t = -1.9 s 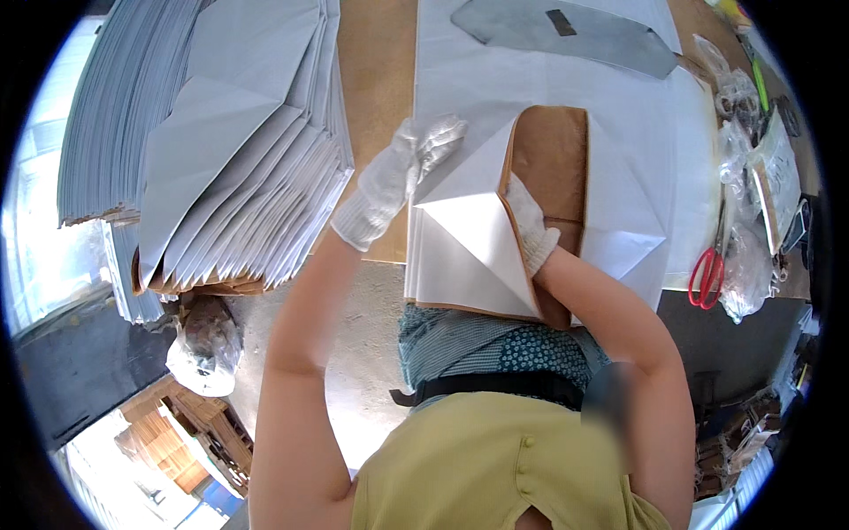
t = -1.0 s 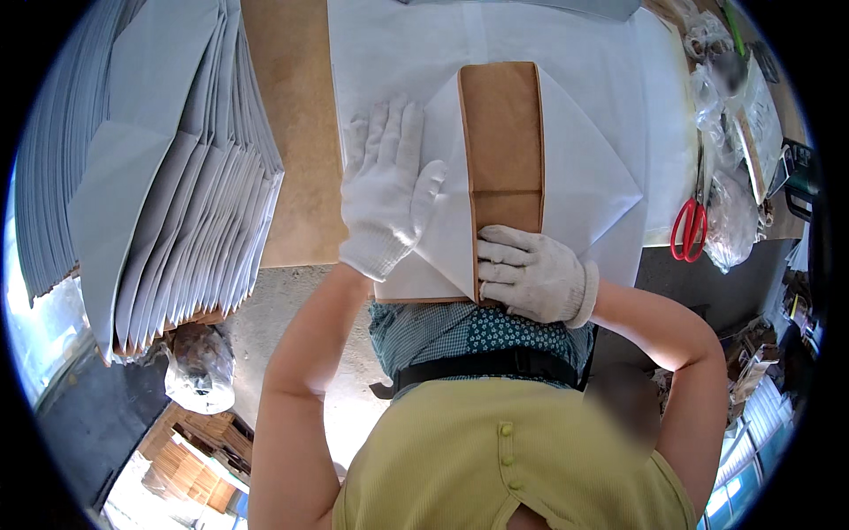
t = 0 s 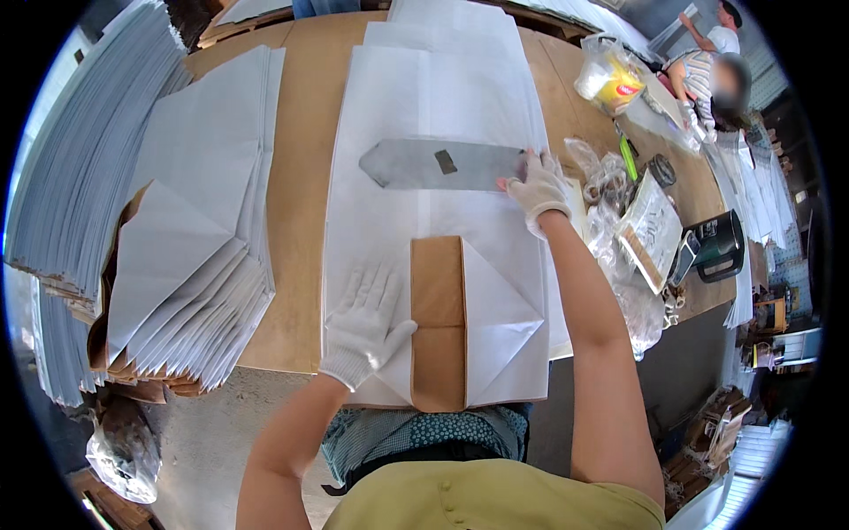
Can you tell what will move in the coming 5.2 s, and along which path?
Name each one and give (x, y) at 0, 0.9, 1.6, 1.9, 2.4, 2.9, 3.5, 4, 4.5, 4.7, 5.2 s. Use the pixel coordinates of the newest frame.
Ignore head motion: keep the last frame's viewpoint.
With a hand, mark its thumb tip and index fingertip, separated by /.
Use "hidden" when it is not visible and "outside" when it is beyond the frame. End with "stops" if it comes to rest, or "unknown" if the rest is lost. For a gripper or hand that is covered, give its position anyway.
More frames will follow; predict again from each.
grey metal template plate: (446, 164) (427, 325) (423, 326) (422, 329) (427, 298) (478, 338) (478, 338) (421, 323) (485, 225) (497, 169) (447, 204)
white paper bag with brown lining: (438, 219) (425, 260) (434, 276) (429, 278) (429, 273) (430, 268) (431, 266) (428, 212) (354, 217) (213, 191) (193, 197)
left hand: (411, 321)/(393, 273) (346, 352)/(346, 332) (384, 366)/(387, 355) (385, 366)/(385, 360) (401, 304)/(391, 267) (394, 325)/(410, 306) (412, 318)/(412, 295) (327, 345)/(317, 323) (262, 264)/(255, 256) (68, 189)/(81, 196) (73, 313)/(67, 307)
right hand: (514, 177)/(534, 150) (531, 308)/(533, 294) (512, 313)/(510, 293) (515, 358)/(509, 332) (502, 325)/(495, 276) (499, 337)/(495, 295) (438, 313)/(434, 283) (521, 313)/(521, 284) (563, 244)/(561, 229) (586, 220)/(590, 200) (542, 369)/(544, 326)

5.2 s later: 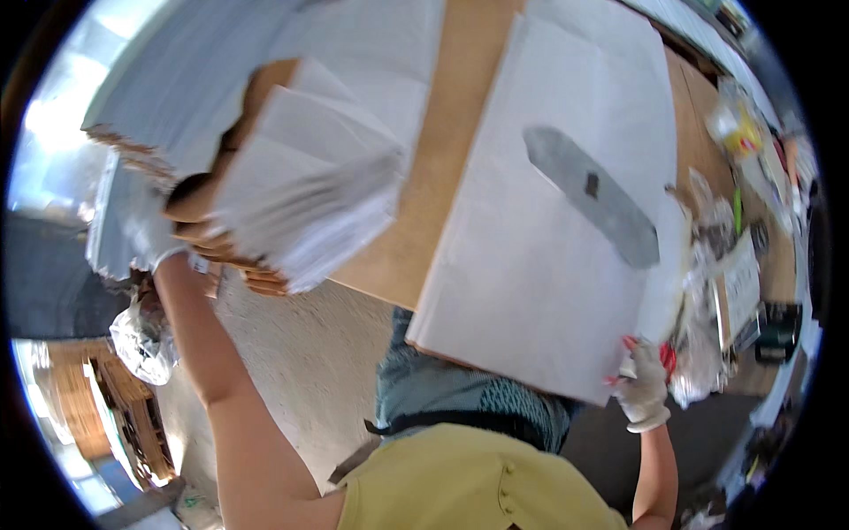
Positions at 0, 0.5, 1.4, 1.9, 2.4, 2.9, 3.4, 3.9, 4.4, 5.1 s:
white paper bag with brown lining: (557, 219) (558, 246) (544, 230) (549, 227) (574, 191) (564, 244) (555, 235) (554, 241) (541, 249) (541, 232)
left hand: (155, 182)/(149, 175) (435, 281)/(447, 276) (511, 265)/(515, 234) (517, 264)/(513, 227) (554, 246)/(573, 200) (500, 393)/(493, 384) (581, 308)/(581, 299) (592, 256)/(572, 260) (579, 255)/(562, 242) (450, 182)/(474, 200)
right hand: (609, 380)/(627, 339) (659, 352)/(664, 342) (636, 280)/(640, 286) (574, 261)/(588, 237) (642, 265)/(657, 246) (619, 303)/(618, 293) (626, 342)/(628, 331) (579, 339)/(596, 312) (552, 341)/(564, 304) (538, 261)/(554, 224)

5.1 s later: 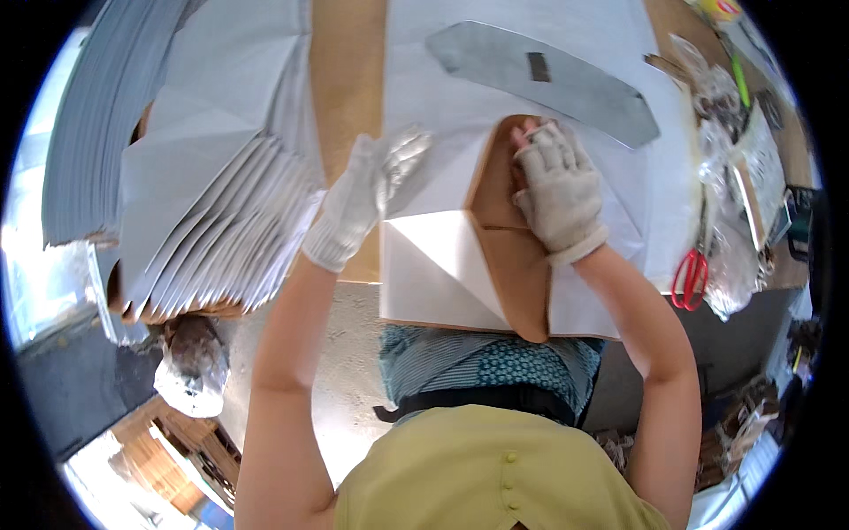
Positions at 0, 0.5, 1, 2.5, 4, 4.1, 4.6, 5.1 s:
grey metal template plate: (541, 73) (541, 73) (541, 73) (595, 162) (512, 225) (510, 225) (519, 192) (577, 249)
white paper bag with brown lining: (511, 146) (520, 153) (526, 155) (527, 136) (522, 158) stops
left hand: (363, 131)/(414, 135) (469, 194)/(460, 148) (483, 195)/(444, 137) (441, 254)/(427, 205) (456, 265)/(458, 260) (464, 266)/(461, 259) (482, 198)/(468, 153) (472, 220)/(498, 206)
right hand: (514, 183)/(520, 134) (457, 232)/(464, 203) (523, 340)/(503, 324) (706, 208)/(707, 190) (613, 232)/(611, 201) (610, 274)/(609, 238) (597, 240)/(603, 176) (595, 253)/(597, 207)

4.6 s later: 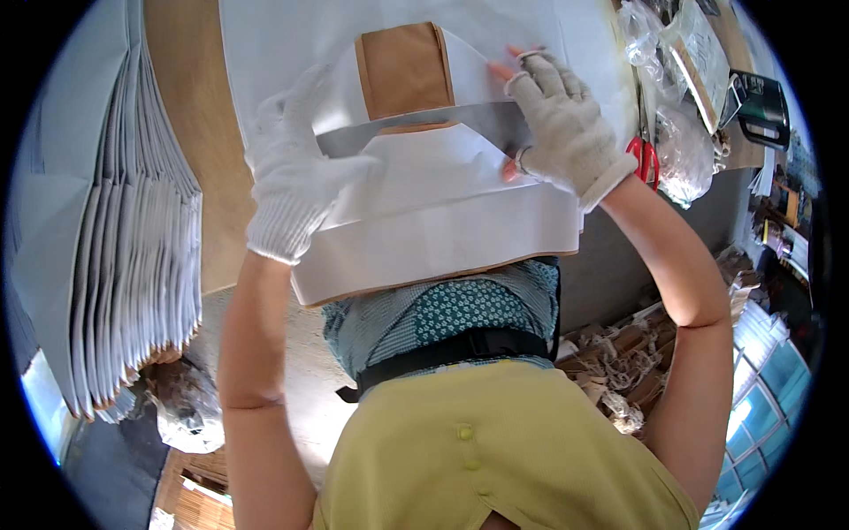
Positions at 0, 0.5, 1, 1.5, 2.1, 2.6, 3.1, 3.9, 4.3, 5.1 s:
grey metal template plate: (405, 121) (492, 164) (492, 164) (330, 167) (487, 30) (419, 2) stops
white paper bag with brown lining: (405, 79) (402, 78) (403, 79) (390, 56) (219, 90) (101, 138) (55, 162) stops
white paper bag with brown lining: hidden hidden hidden hidden (505, 129) (505, 129) (410, 62) (411, 58) (405, 71) (397, 56)
left hand: (361, 141)/(330, 98) (358, 169)/(381, 144) (375, 163)/(364, 128) (294, 174)/(284, 146) (37, 224)/(46, 192) (54, 295)/(58, 294) (259, 246)/(271, 206) (277, 150)/(269, 160) (360, 140)/(334, 101) (379, 163)/(356, 101)
right hand: (513, 147)/(500, 76) (515, 162)/(503, 111) (431, 149)/(410, 115) (522, 118)/(504, 86) (595, 42)/(591, 24) (579, 95)/(582, 58) (588, 237)/(583, 209) (559, 73)/(554, 68) (547, 64)/(559, 53) (565, 84)/(580, 44)

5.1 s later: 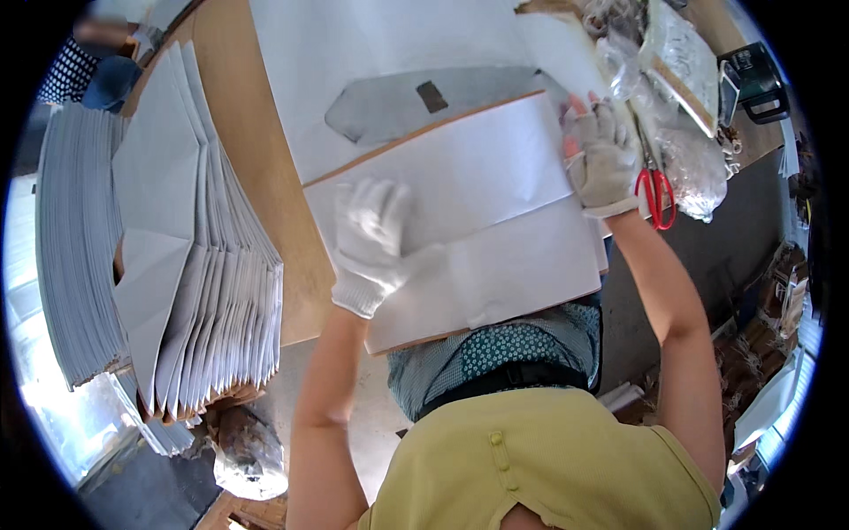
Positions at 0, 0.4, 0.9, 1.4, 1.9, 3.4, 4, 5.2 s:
grey metal template plate: (431, 98) (431, 98) (431, 98) (431, 98) (431, 98) (431, 98) (431, 98) (425, 77)
white paper bag with brown lining: (431, 139) (422, 121) (419, 139) (429, 170) (454, 165) (427, 169) (427, 168) (425, 129)
left hand: (427, 236)/(401, 188) (424, 184)/(393, 126) (415, 204)/(416, 154) (461, 314)/(449, 304) (523, 221)/(514, 196) (339, 227)/(355, 196) (366, 229)/(370, 193) (435, 221)/(396, 175)
right hand: (569, 138)/(571, 98) (556, 115)/(558, 90) (543, 146)/(535, 141) (565, 170)/(551, 150) (573, 215)/(565, 187) (463, 187)/(449, 135) (395, 256)/(395, 221) (501, 87)/(506, 63)

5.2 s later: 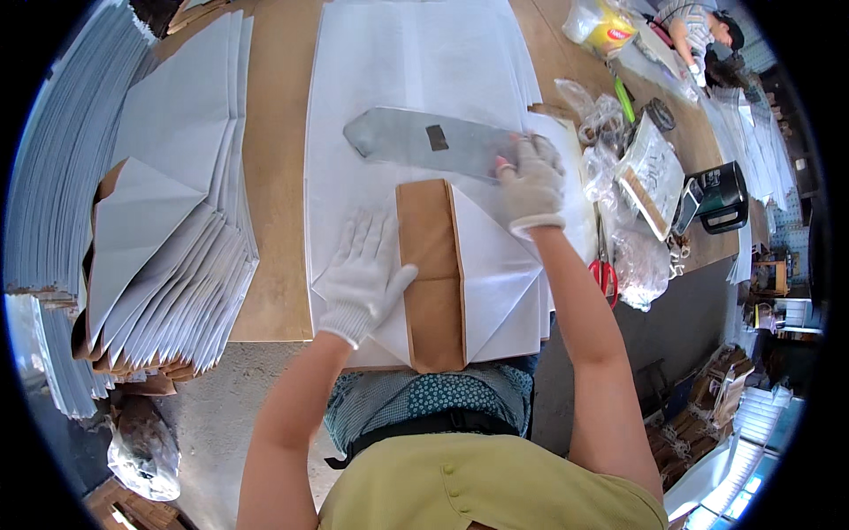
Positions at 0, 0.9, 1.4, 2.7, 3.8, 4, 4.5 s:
grey metal template plate: (439, 142) (426, 280) (414, 280) (481, 288) (420, 276) (423, 269) (489, 121)
white paper bag with brown lining: (424, 185) (416, 213) (421, 225) (422, 220) (411, 206) (399, 194) (206, 179)
left hand: (409, 266)/(388, 216) (338, 315)/(333, 298) (378, 329)/(374, 321) (392, 282)/(403, 264) (319, 282)/(312, 260) (299, 293)/(318, 287) (45, 191)/(60, 195)
right hand: (497, 169)/(507, 151) (526, 261)/(533, 248) (511, 252)/(508, 233) (500, 288)/(493, 248) (520, 258)/(512, 230) (513, 284)/(512, 243) (571, 166)/(565, 157)

